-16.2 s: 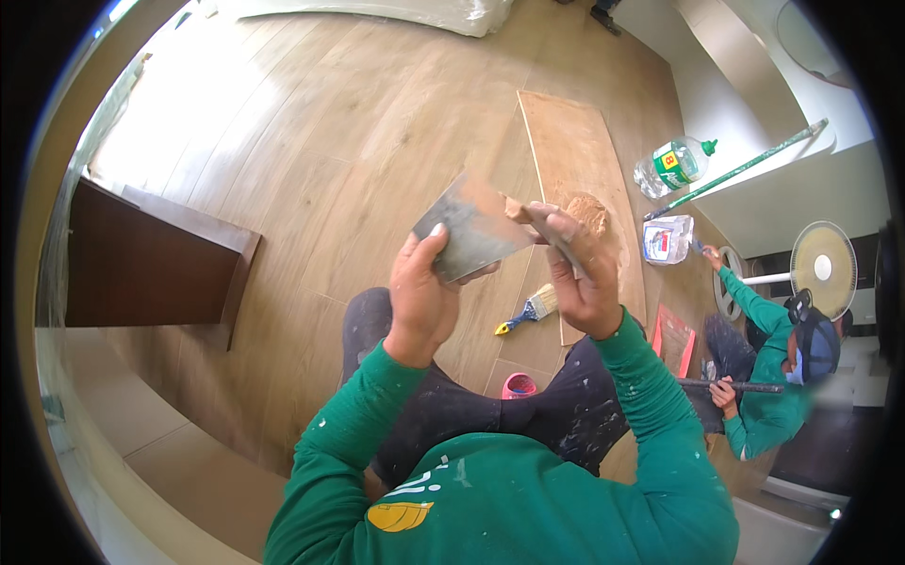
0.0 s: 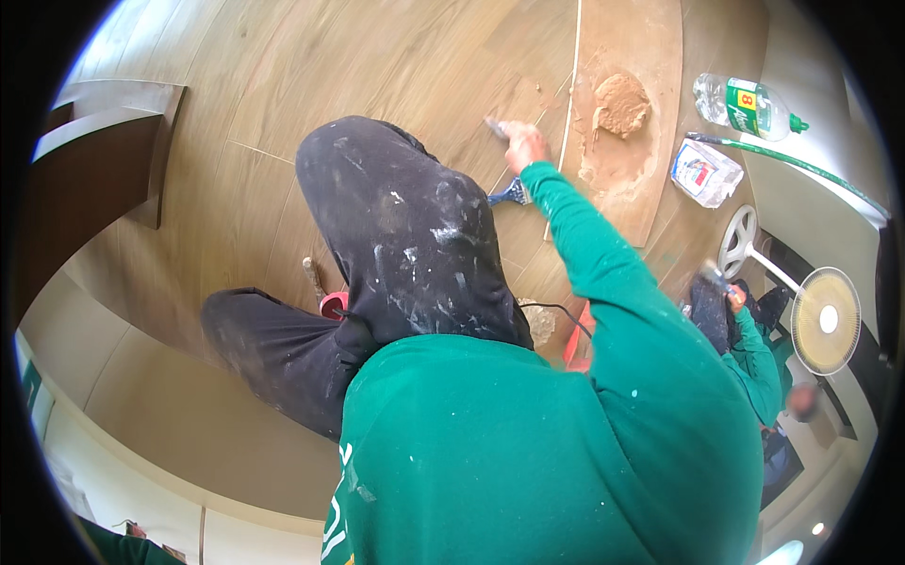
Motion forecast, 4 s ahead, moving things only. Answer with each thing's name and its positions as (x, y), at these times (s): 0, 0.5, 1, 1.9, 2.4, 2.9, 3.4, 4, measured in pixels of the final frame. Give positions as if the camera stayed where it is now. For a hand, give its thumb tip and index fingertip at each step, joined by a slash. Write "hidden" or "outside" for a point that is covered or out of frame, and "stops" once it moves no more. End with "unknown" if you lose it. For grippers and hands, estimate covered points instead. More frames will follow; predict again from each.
flat metal putty scraper: hidden hidden hidden hidden (84, 214) (199, 166) (163, 209) (159, 220)
flat metal putty scraper: (496, 129) (549, 79) (513, 116) (237, 76) (254, 81) (261, 176) (543, 56) (515, 76)
right hand: (512, 132)/(497, 118) (553, 91)/(550, 75) (516, 119)/(514, 112) (241, 93)/(230, 79) (255, 127)/(246, 68) (297, 175)/(203, 159) (550, 69)/(538, 50) (537, 86)/(514, 72)

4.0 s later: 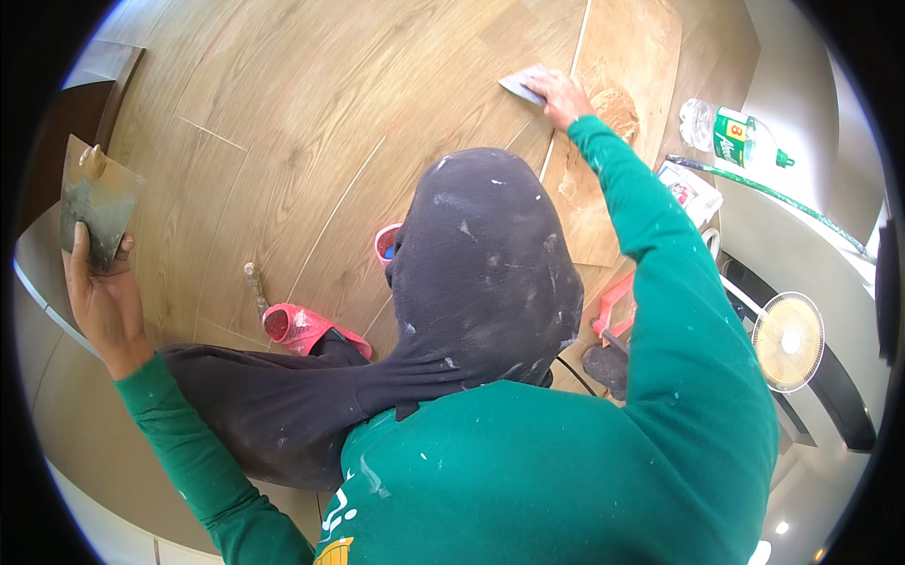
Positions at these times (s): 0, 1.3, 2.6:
flat metal putty scraper: (526, 83) outside hidden

